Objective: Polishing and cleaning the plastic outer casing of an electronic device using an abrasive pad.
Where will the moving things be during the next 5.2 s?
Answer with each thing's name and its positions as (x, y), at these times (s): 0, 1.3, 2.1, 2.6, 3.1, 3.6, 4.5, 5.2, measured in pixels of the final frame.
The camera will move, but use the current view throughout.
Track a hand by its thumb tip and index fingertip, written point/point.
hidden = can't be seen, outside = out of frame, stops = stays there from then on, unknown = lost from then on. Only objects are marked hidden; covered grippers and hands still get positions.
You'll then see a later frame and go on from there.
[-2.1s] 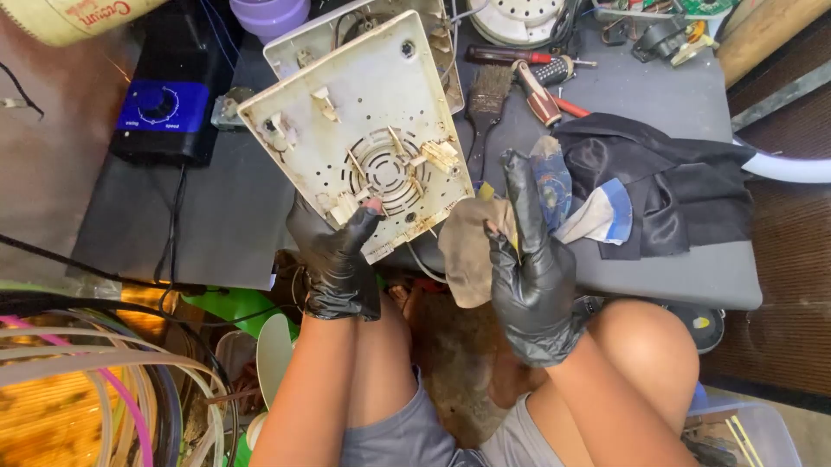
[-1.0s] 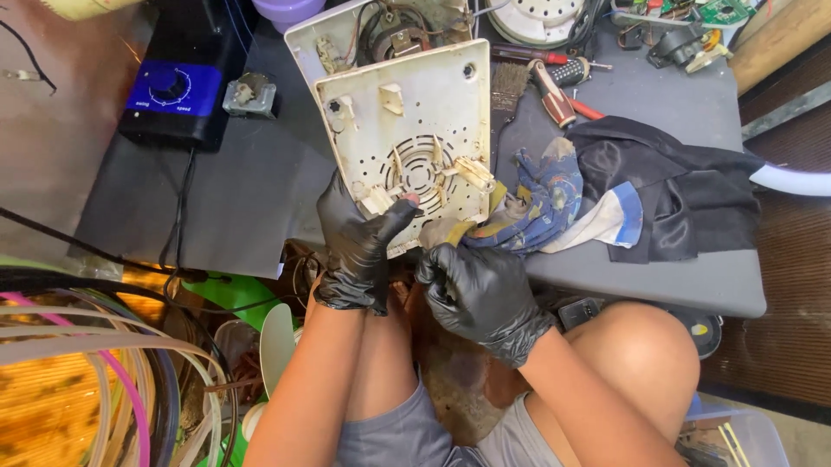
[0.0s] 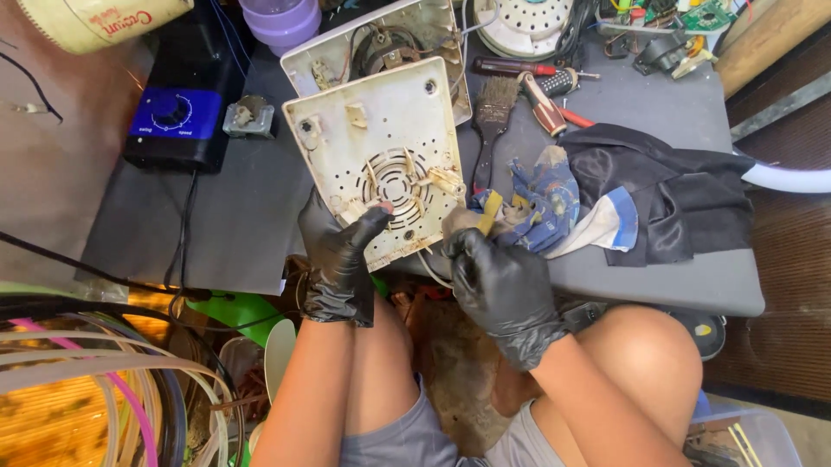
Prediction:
white vented plastic cover panel: (380, 158) (373, 160) (373, 154) (381, 163) (387, 152) (359, 143) (357, 145) (381, 160)
blue patterned and beige rag with yellow trim: (543, 210) (550, 207) (537, 210) (520, 211) (531, 208) (505, 213) (536, 204) (536, 206)
left hand: (337, 201)/(366, 194) (328, 210)/(376, 209) (323, 206)/(382, 206) (317, 209)/(385, 206) (344, 206)/(369, 197) (376, 201)/(325, 177) (330, 200)/(345, 188) (332, 197)/(347, 185)
right hand: (465, 257)/(467, 243) (467, 241)/(456, 222) (449, 260)/(440, 258) (444, 269)/(421, 239) (458, 256)/(445, 246) (414, 281)/(398, 256) (487, 221)/(475, 158) (447, 236)/(421, 197)

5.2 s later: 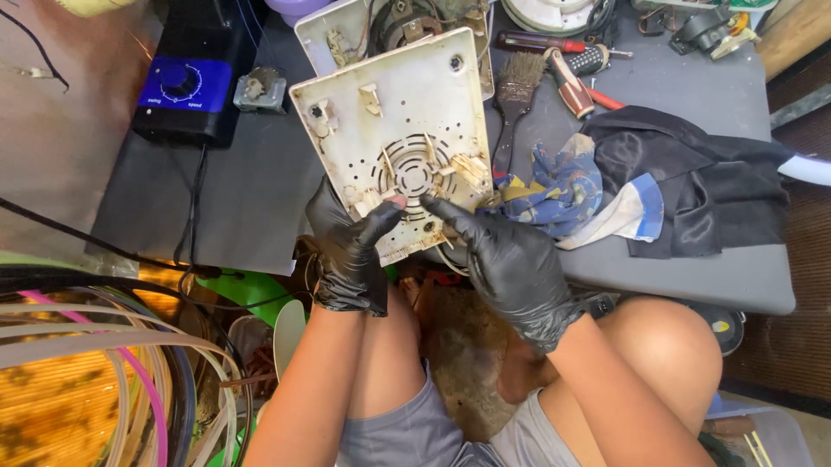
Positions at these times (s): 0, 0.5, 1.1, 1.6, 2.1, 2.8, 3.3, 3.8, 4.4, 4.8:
white vented plastic cover panel: (396, 143) (398, 137) (403, 127) (430, 131) (434, 137) (404, 134) (399, 134) (402, 135) (415, 150) (408, 146)
blue patterned and beige rag with yellow trim: (566, 197) (568, 199) (562, 199) (567, 213) (559, 224) (561, 218) (576, 211) (577, 207) (571, 215) (574, 216)
left hand: (344, 180)/(360, 168) (353, 178)/(370, 166) (394, 185)/(352, 156) (421, 185)/(383, 150) (427, 187)/(396, 149) (384, 192)/(337, 174) (357, 185)/(387, 172) (362, 194)/(383, 181) stops
right hand: (467, 226)/(442, 184) (479, 233)/(469, 186) (453, 246)/(438, 203) (480, 257)/(482, 185) (436, 287)/(427, 222) (446, 276)/(447, 213) (525, 239)/(540, 171) (526, 228)/(556, 159) (498, 241)/(545, 161) (514, 237)/(559, 164)

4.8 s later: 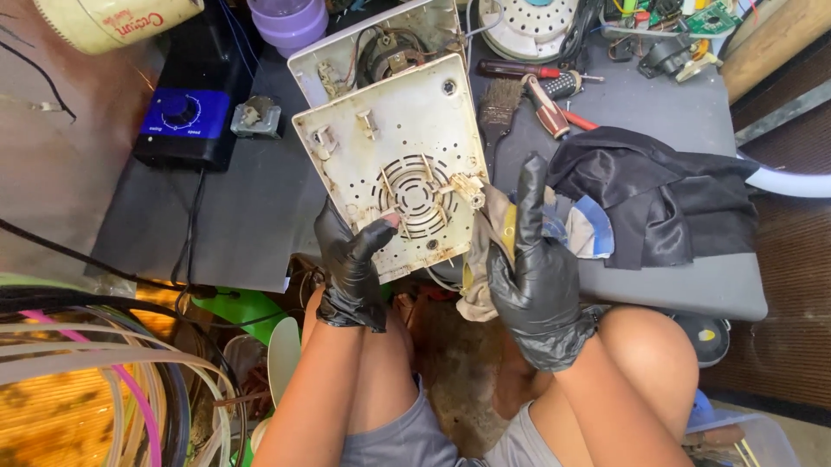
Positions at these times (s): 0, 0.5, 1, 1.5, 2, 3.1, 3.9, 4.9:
white vented plastic cover panel: (396, 166) (384, 163) (397, 162) (401, 160) (400, 162) (434, 157) (465, 175) (407, 166)
blue patterned and beige rag with yellow trim: (545, 227) (516, 233) (515, 230) (536, 225) (532, 228) (550, 236) (555, 234) (515, 218)
left hand: (352, 213)/(376, 204) (343, 209)/(368, 200) (358, 210)/(357, 187) (350, 197)/(381, 191) (402, 227)/(352, 183) (443, 215)/(401, 156) (458, 221)/(437, 171) (405, 210)/(380, 165)
right hand: (493, 248)/(529, 179) (491, 249)/(530, 177) (500, 242)/(537, 170) (484, 250)/(507, 190) (459, 252)/(492, 176) (493, 261)/(528, 197) (502, 267)/(531, 199) (467, 260)/(486, 173)

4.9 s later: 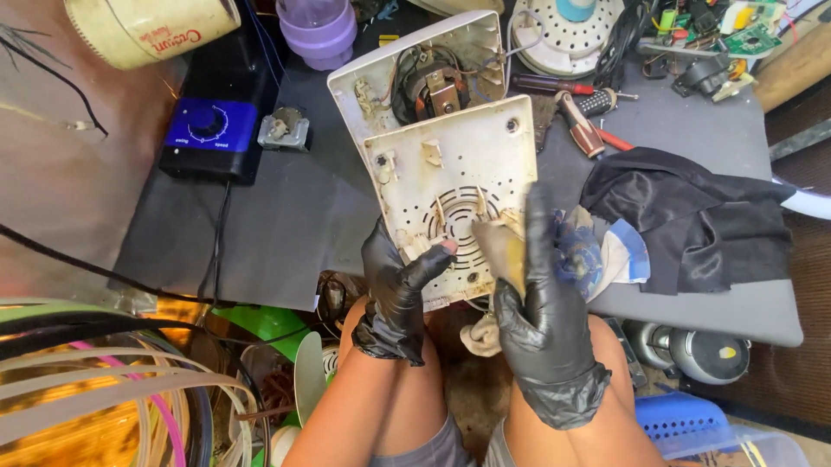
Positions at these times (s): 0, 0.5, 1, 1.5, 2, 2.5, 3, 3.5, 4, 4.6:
white vented plastic cover panel: (454, 195) (471, 209) (457, 200) (458, 201) (491, 214) (500, 236) (504, 239) (513, 248) (505, 258) (528, 228)
blue patterned and beige rag with yellow trim: (566, 253) (573, 254) (560, 263) (564, 279) (519, 294) (485, 270) (457, 280) (464, 285) (464, 318) (487, 288)
left hand: (453, 242)/(424, 191) (466, 258)/(431, 193) (463, 252)/(429, 195) (467, 274)/(425, 213) (426, 240)/(450, 214) (476, 282)/(412, 177) (468, 302)/(454, 252) (469, 299)/(463, 255) (467, 274)/(432, 192) (477, 194)/(484, 180)
right hand: (512, 291)/(537, 206) (516, 288)/(539, 220) (457, 317)/(475, 232) (466, 313)/(499, 241) (523, 315)/(552, 244) (482, 300)/(520, 209) (454, 296)/(472, 223) (480, 298)/(502, 212) (465, 322)/(484, 216) (508, 274)/(508, 181)

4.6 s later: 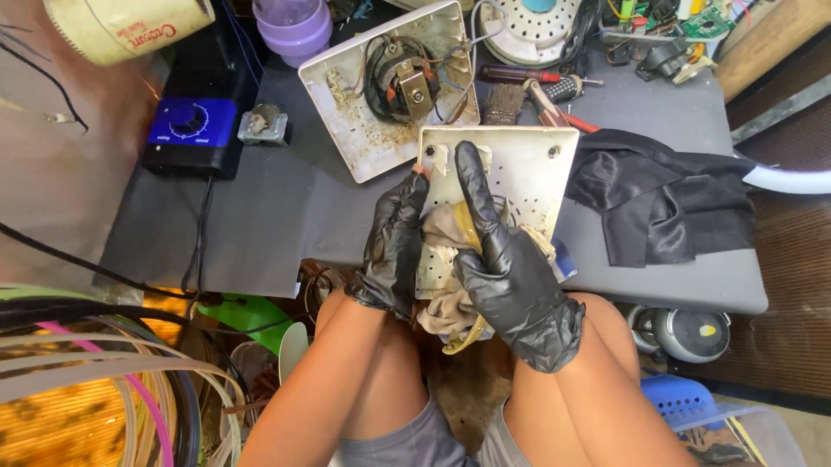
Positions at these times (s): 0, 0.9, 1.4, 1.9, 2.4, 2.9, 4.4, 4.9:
white vented plastic cover panel: (496, 205) (499, 172) (450, 149) (421, 118) (395, 103) (394, 110) (437, 157) (435, 165)
blue patterned and beige rag with yellow trim: (454, 259) (480, 208) (542, 207) (569, 167) (534, 178) (534, 177) (563, 174) (565, 175)
left hand: (445, 172)/(454, 161) (441, 139)/(445, 128) (386, 152)/(382, 131) (349, 139)/(353, 114) (332, 126)/(316, 121) (317, 136)/(316, 113) (367, 133)/(376, 120) (366, 149)/(364, 138)
right hand: (474, 245)/(470, 156) (515, 181)/(547, 121) (577, 179)/(660, 109) (585, 165)/(563, 123) (492, 231)/(591, 120) (484, 239)/(562, 122) (507, 217)/(469, 161) (524, 220)/(459, 177)

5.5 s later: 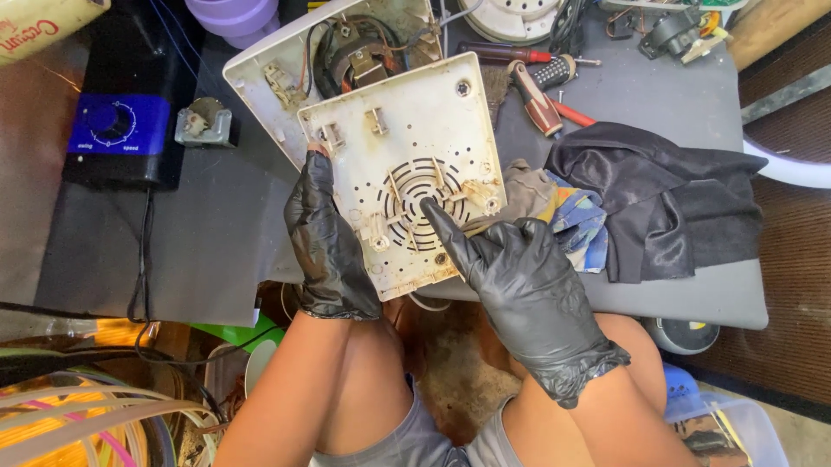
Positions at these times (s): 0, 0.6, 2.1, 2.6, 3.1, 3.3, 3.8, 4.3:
white vented plastic cover panel: (403, 174) (412, 172) (427, 169) (419, 165) (396, 159) (391, 145) (381, 144) (377, 151)
blue patterned and beige rag with yellow trim: (548, 208) (546, 219) (558, 225) (559, 221) (548, 232) (543, 221) (509, 228) (524, 228)
left hand: (325, 158)/(326, 137) (331, 163)/(363, 139) (365, 203)/(372, 183) (383, 202)/(379, 186) (370, 202)/(360, 174) (383, 199)/(365, 174) (343, 205)/(337, 167) (369, 218)/(336, 182)
right hand: (508, 254)/(433, 211) (490, 261)/(409, 229) (475, 269)/(415, 226) (440, 290)/(441, 236) (447, 284)/(457, 208) (440, 287)/(453, 238) (528, 250)/(499, 217) (473, 267)/(463, 220)

